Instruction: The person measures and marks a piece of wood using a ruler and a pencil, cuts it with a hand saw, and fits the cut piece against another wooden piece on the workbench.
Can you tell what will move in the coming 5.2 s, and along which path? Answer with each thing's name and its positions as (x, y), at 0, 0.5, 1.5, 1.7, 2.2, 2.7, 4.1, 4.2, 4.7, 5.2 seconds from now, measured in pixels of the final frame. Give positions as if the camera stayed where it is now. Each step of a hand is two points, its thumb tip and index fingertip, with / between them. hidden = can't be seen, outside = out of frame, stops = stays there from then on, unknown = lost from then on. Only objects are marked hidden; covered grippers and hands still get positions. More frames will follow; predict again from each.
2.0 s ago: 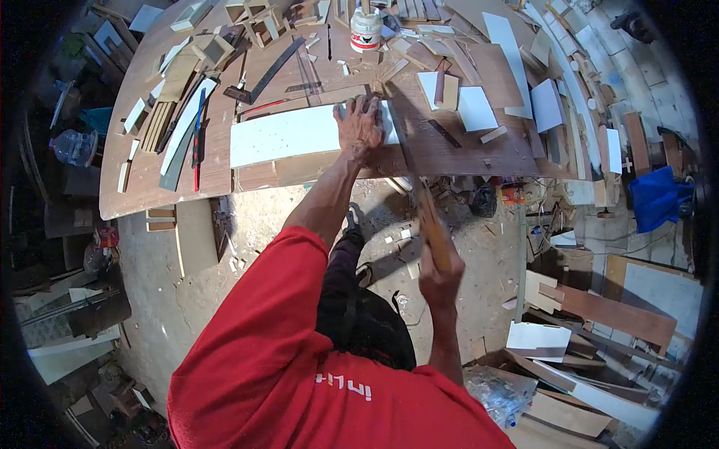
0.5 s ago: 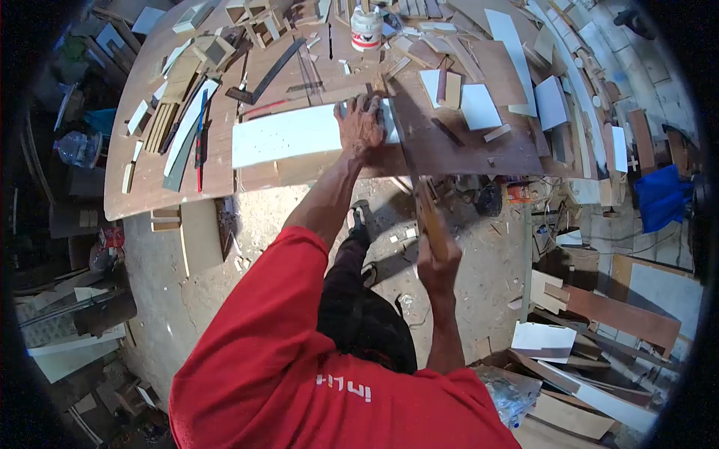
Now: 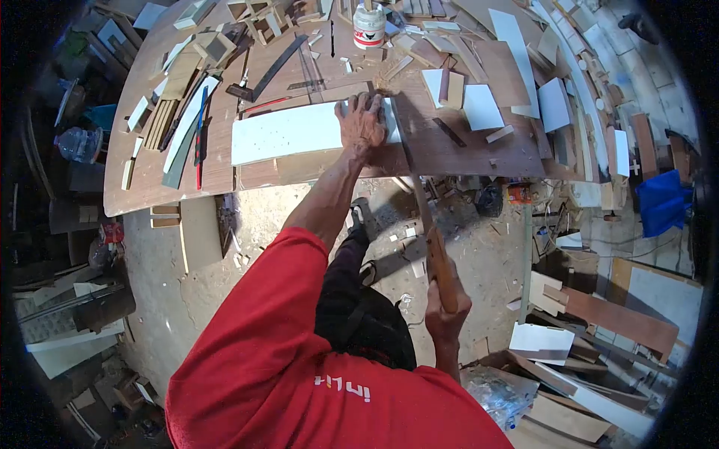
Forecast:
hand saw with wooden handle: (426, 216) (419, 188) (421, 193) (424, 213) (421, 199) (426, 210) (441, 179) (442, 178) (429, 169) (422, 178)
right hand: (438, 282)/(447, 256) (427, 243)/(434, 220) (432, 253)/(440, 228) (436, 275)/(445, 249) (433, 259)/(441, 230) (436, 269)/(443, 246) (455, 231)/(461, 208) (454, 231)/(461, 207) (446, 237)/(455, 214) (434, 243)/(442, 225)

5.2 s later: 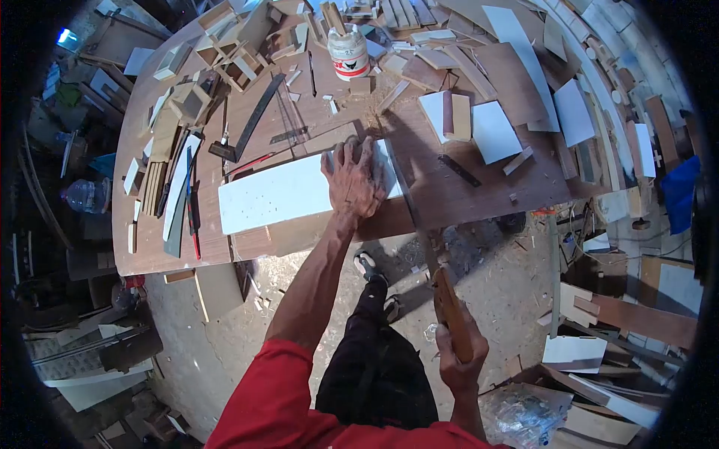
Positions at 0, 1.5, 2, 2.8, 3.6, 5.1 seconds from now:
hand saw with wooden handle: (428, 249) (425, 282) (423, 276) (426, 283) (423, 282) (421, 291)
left hand: (378, 174)/(368, 139) (388, 192)/(366, 137) (383, 191)/(371, 137) (390, 190)/(369, 137) (383, 191)/(368, 138) (378, 188)/(368, 138)
right hand: (443, 329)/(454, 303) (434, 346)/(443, 325) (435, 336)/(446, 316) (435, 343)/(445, 321) (433, 341)/(438, 326) (428, 352)/(439, 333)

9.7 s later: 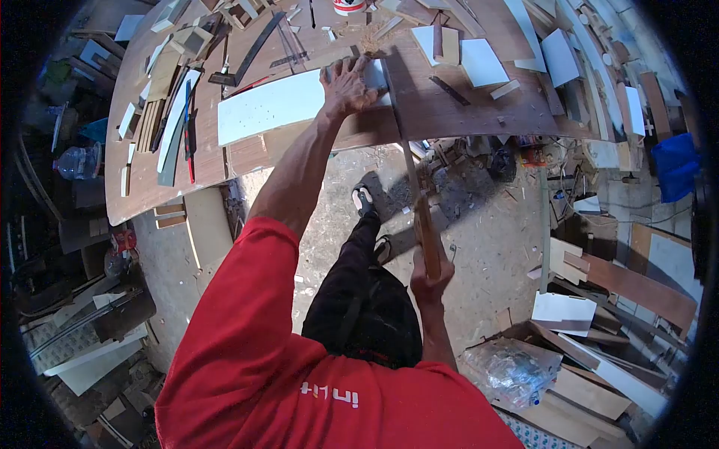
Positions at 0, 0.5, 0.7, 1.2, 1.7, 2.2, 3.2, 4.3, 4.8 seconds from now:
hand saw with wooden handle: (415, 183) (416, 196) (414, 184) (415, 188) (412, 187) (409, 166) (418, 187) (415, 190) (409, 157)
right hand: (420, 250)/(426, 234) (424, 260)/(433, 239) (421, 253)/(426, 235) (422, 252)/(428, 234) (415, 254)/(418, 241) (416, 235)/(420, 224) (425, 253)/(438, 233) (418, 254)/(430, 234) (414, 216)/(420, 203)

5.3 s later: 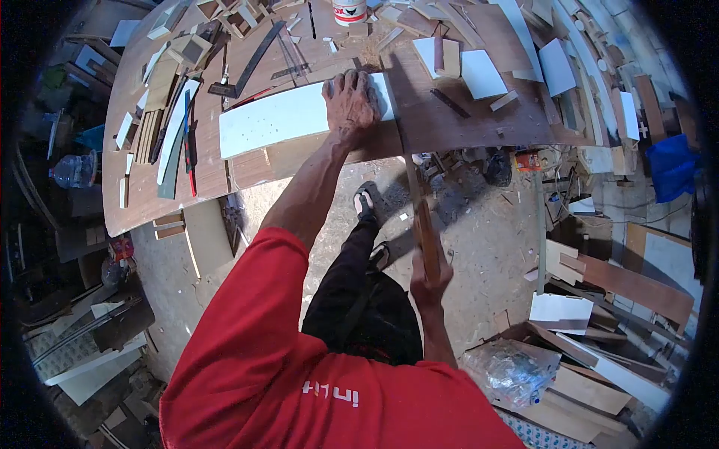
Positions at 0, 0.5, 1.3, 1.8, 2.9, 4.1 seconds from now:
hand saw with wooden handle: (416, 189) (417, 206) (415, 199) (414, 185) (412, 179) (407, 160)
right hand: (420, 251)/(428, 233) (420, 266)/(428, 246) (419, 260)/(428, 239) (418, 246)/(428, 226) (416, 236)/(424, 214) (418, 215)/(422, 194)

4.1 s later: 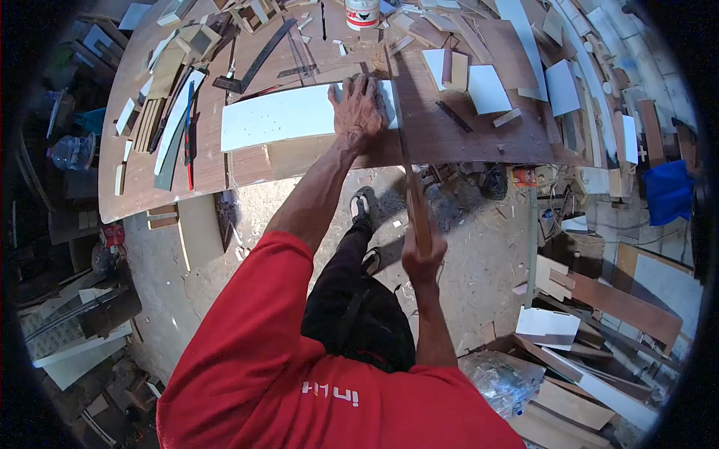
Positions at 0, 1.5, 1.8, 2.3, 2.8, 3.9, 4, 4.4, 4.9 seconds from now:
hand saw with wooden handle: (409, 171) (415, 205) (409, 175) (411, 203) (417, 222) (408, 146) (411, 164) (409, 150) (430, 273)
right hand: (415, 226)/(420, 206) (419, 266)/(431, 243) (414, 237)/(418, 227) (413, 262)/(425, 243) (417, 292)/(428, 268) (412, 208)/(414, 200) (412, 227)/(415, 221) (415, 205)/(420, 188) (430, 353)/(438, 336)

